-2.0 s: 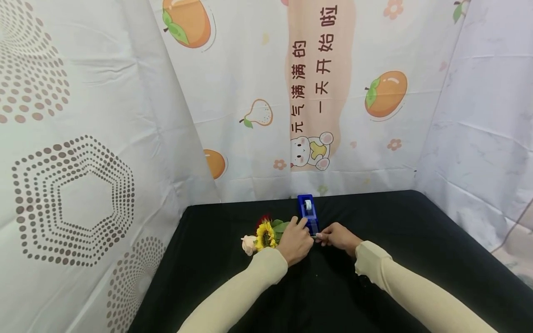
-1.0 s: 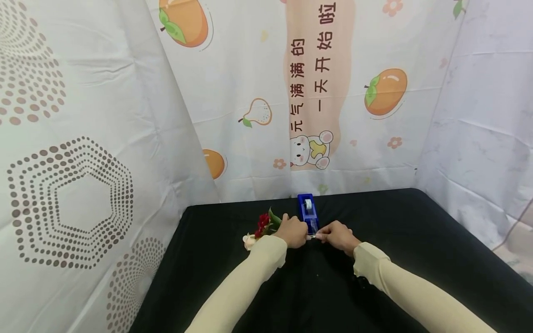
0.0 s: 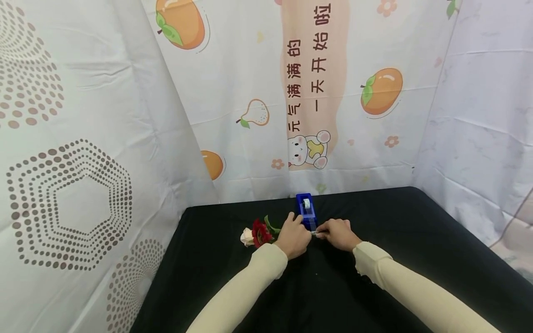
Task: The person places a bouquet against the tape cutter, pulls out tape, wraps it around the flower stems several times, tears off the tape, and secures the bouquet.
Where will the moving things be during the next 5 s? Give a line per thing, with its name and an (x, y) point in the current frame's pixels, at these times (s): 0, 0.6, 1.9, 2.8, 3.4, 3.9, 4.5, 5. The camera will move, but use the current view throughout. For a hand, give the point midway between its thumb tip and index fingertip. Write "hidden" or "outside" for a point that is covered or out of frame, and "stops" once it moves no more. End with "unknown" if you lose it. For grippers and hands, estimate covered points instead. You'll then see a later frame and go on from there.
left hand: (309, 244) (312, 238) (309, 237) (311, 233) (310, 236) (310, 234) (311, 229) (310, 229)

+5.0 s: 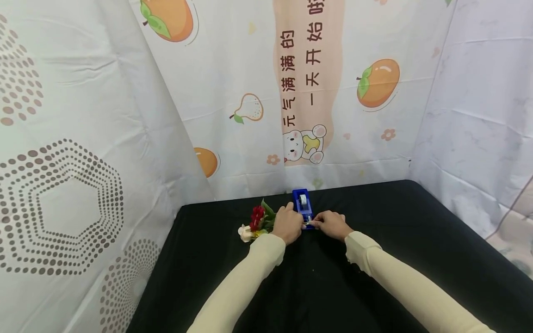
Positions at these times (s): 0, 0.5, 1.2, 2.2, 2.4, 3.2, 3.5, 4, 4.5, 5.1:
left hand: (307, 225) (306, 228) (305, 227) (305, 224) (305, 224) (306, 222) (308, 222) (308, 226) (306, 229) (305, 237)
right hand: (317, 225) (317, 225) (317, 222) (316, 224) (316, 224) (315, 221) (316, 220) (317, 226) (314, 232) (314, 236)

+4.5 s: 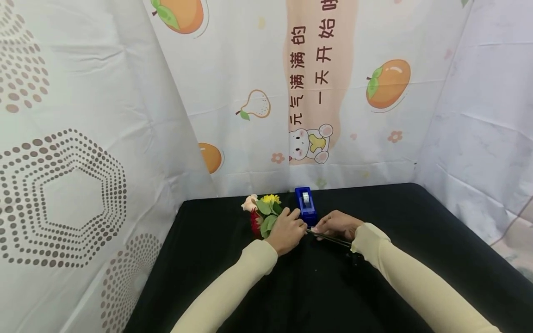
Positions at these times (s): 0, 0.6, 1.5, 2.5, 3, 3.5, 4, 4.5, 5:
bouquet of red, yellow and pale pink flowers: (273, 217) (270, 223) (279, 214) (297, 201) (305, 195) (310, 194) (311, 195) (310, 195) (316, 193)
left hand: (310, 229) (309, 237) (310, 232) (312, 227) (306, 229) (310, 221) (312, 215) stops
right hand: (319, 232) (319, 236) (319, 240) (320, 232) (326, 226) (331, 226) (332, 227) (332, 227) (336, 226)

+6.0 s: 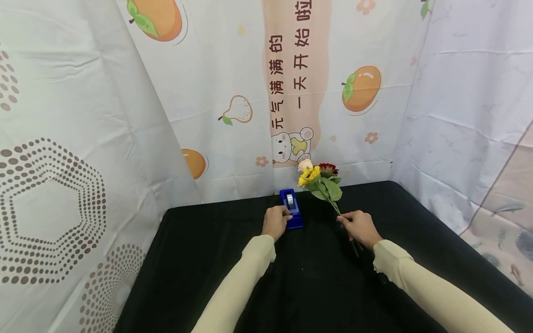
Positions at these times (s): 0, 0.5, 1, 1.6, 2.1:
bouquet of red, yellow and pale pink flowers: (327, 190) (339, 190) (353, 191) (366, 198) (367, 206)
right hand: (344, 220) (355, 220) (367, 221) (383, 230) (385, 233)

